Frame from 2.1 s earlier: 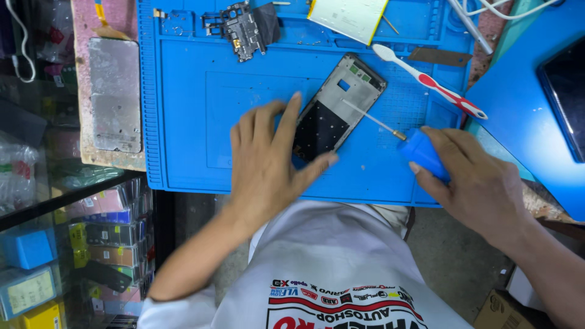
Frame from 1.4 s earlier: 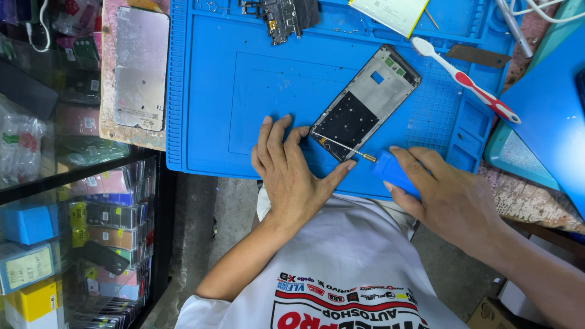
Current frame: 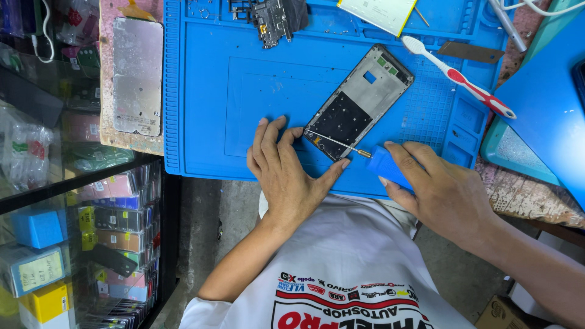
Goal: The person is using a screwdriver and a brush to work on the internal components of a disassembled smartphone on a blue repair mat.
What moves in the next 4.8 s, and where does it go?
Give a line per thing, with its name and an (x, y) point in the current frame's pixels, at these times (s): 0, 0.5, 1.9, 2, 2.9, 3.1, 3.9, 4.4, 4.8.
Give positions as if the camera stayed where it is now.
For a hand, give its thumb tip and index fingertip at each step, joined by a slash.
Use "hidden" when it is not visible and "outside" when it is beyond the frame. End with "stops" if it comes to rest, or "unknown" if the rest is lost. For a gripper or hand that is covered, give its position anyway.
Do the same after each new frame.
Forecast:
grey and black phone frame: (359, 102) (369, 129) (375, 128) (375, 129) (382, 122) (370, 101) (393, 123) (283, 85) (259, 78)
blue electric screwdriver tool: (383, 163) (396, 157) (403, 151) (401, 151) (422, 149) (465, 146) (469, 144) (439, 137) (400, 139)
left hand: (347, 163)/(295, 130) (331, 174)/(305, 124) (327, 166)/(312, 111) (327, 166)/(312, 111) (334, 153)/(337, 81) (345, 156)/(333, 85) (390, 150)/(372, 90) (300, 110)/(268, 74) (277, 97)/(256, 77)
right hand: (384, 186)/(388, 146) (400, 181)/(403, 141) (407, 176)/(410, 135) (406, 174)/(409, 134) (422, 171)/(430, 132) (453, 166)/(473, 131) (458, 165)/(484, 133) (430, 162)/(447, 111) (399, 163)/(402, 116)

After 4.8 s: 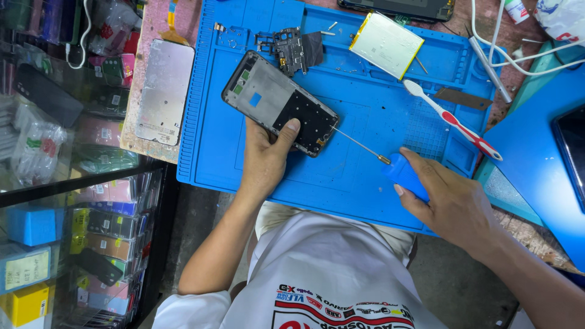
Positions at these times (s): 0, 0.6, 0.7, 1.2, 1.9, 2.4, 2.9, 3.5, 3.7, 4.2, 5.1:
grey and black phone frame: (281, 103) (269, 102) (269, 102) (267, 102) (268, 102) (268, 103) (267, 104) (268, 100) (270, 92) (278, 90) (287, 98)
left hand: (294, 121)/(277, 102) (286, 122)/(267, 102) (286, 122)/(267, 101) (285, 122)/(264, 101) (284, 122)/(263, 101) (284, 123)/(264, 103) (281, 122)/(262, 103) (279, 119)/(259, 100) (276, 112)/(261, 95) (282, 107)/(267, 83) (290, 114)/(277, 84)

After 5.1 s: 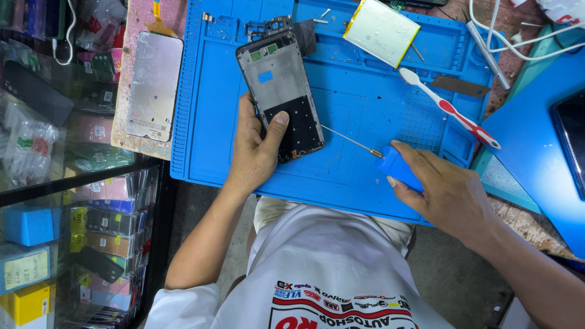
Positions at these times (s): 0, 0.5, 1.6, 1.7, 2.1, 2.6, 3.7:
grey and black phone frame: (280, 96) (288, 107) (302, 137) (303, 139) (303, 144) (302, 143) (314, 124)
blue electric screwdriver tool: (392, 162) (394, 162) (401, 160) (402, 160) (403, 160) (403, 160) (445, 142)
left hand: (284, 113)/(270, 82) (291, 122)/(282, 95) (297, 151)/(293, 125) (297, 153)/(293, 127) (297, 158)/(295, 133) (300, 155)/(298, 128) (313, 135)/(311, 109)
right hand: (392, 183)/(395, 143) (394, 184)/(397, 143) (399, 182)/(404, 142) (399, 181)/(406, 142) (399, 181)/(407, 141) (400, 179)/(406, 139) (438, 184)/(440, 128)

